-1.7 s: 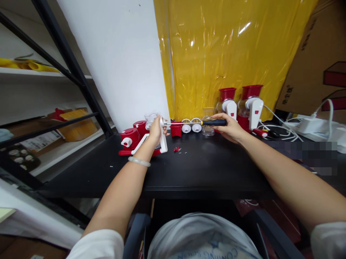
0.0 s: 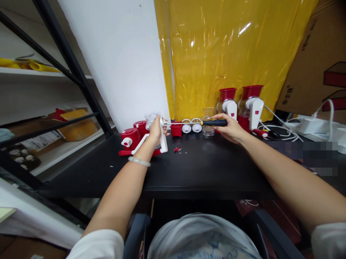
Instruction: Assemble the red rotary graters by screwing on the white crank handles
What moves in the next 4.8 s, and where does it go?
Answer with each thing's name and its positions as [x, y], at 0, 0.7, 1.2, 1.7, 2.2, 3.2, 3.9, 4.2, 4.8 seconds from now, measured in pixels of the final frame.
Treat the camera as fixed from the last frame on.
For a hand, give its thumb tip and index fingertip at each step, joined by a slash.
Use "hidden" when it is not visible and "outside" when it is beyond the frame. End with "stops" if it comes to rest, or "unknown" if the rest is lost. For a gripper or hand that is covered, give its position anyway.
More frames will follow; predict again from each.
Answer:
black and yellow screwdriver: [201, 123] [201, 123] [201, 123] [201, 124] [203, 121] [206, 121] stops
right hand: [211, 129]/[214, 119] [210, 128]/[213, 120] [215, 125]/[215, 119] [216, 115]/[213, 121] [217, 120]/[218, 113] [221, 111]/[220, 117] stops

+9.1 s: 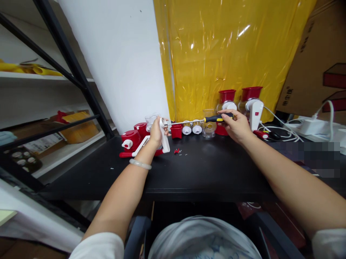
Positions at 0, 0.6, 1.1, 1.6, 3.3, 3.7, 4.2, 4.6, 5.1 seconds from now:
black and yellow screwdriver: [203, 120] [203, 120] [204, 120] hidden [207, 122] [208, 124] [212, 128] stops
white crank handle with red grip: [165, 142] [165, 143] [165, 142] [166, 143] [164, 144] [164, 145] [164, 148] stops
left hand: [159, 116]/[167, 121] [159, 114]/[166, 120] [161, 114]/[168, 121] [162, 114]/[169, 121] [170, 118]/[173, 124] [172, 119]/[173, 126] [184, 140]/[179, 133] [182, 143]/[181, 134] [178, 149]/[180, 140]

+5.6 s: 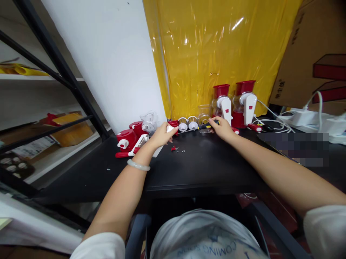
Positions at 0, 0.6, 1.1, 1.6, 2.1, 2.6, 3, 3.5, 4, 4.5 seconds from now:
black and yellow screwdriver: [203, 129] [195, 136] [196, 136] [199, 135] stops
white crank handle with red grip: [161, 145] [164, 144] [166, 136] [162, 133] [162, 132] [163, 145] [163, 152] stops
white crank cover plate: hidden hidden hidden hidden [171, 126] [180, 126] [178, 131] [178, 127] [157, 139] [141, 148]
left hand: [179, 128]/[173, 131] [163, 111]/[172, 123] [165, 121]/[168, 121] [167, 123]/[167, 122] [159, 117]/[163, 117] [166, 120]/[163, 127] [173, 132]/[167, 138] [176, 130]/[173, 126] unknown
right hand: [207, 119]/[209, 123] [203, 140]/[201, 135] [169, 124]/[174, 132] [166, 122]/[172, 131] [170, 118]/[175, 128] [183, 114]/[188, 120] [181, 121]/[183, 126] [182, 121]/[181, 124] [176, 130]/[177, 127] [176, 134]/[177, 129]

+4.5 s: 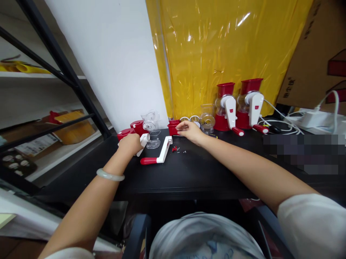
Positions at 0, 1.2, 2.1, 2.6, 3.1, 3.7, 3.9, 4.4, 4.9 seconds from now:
white crank handle with red grip: [163, 153] [171, 131] [176, 138] stops
left hand: [142, 147]/[139, 145] [173, 137]/[174, 137] [181, 142]/[178, 142] [180, 142]/[179, 143] [181, 142]/[178, 143] [181, 141]/[178, 142] [182, 141]/[179, 141] [179, 140]/[176, 141] [179, 143]/[176, 143]
right hand: [177, 134]/[178, 128] [182, 131]/[177, 130] [183, 139]/[182, 139] [183, 140]/[182, 141] [183, 141]/[181, 141] [182, 140]/[181, 139] [182, 140]/[182, 139] [183, 144]/[183, 145] [184, 138]/[182, 137]

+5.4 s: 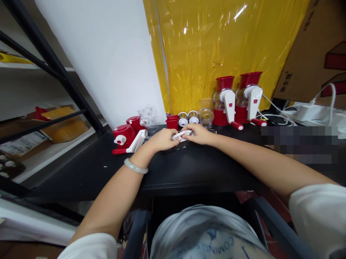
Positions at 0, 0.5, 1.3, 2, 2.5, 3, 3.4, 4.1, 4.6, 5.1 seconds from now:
white crank handle with red grip: [179, 135] [180, 138] [182, 140] [181, 139] [182, 141] [157, 128] [135, 139] [135, 140] [129, 150] [129, 150]
left hand: [180, 141]/[178, 140] [181, 144]/[182, 133] [183, 144]/[186, 128] [182, 145]/[185, 130] [182, 147]/[188, 131] [156, 135]/[154, 131] [137, 136]/[133, 133] [139, 139]/[133, 132] [166, 126]/[164, 124] [181, 131]/[182, 129]
right hand: [183, 136]/[182, 133] [184, 141]/[182, 137] [184, 138]/[182, 139] [184, 146]/[181, 142] [184, 148]/[181, 142] [185, 146]/[182, 134] [184, 149]/[178, 141] [184, 148]/[178, 142] [186, 131]/[186, 123] [185, 129]/[188, 127]

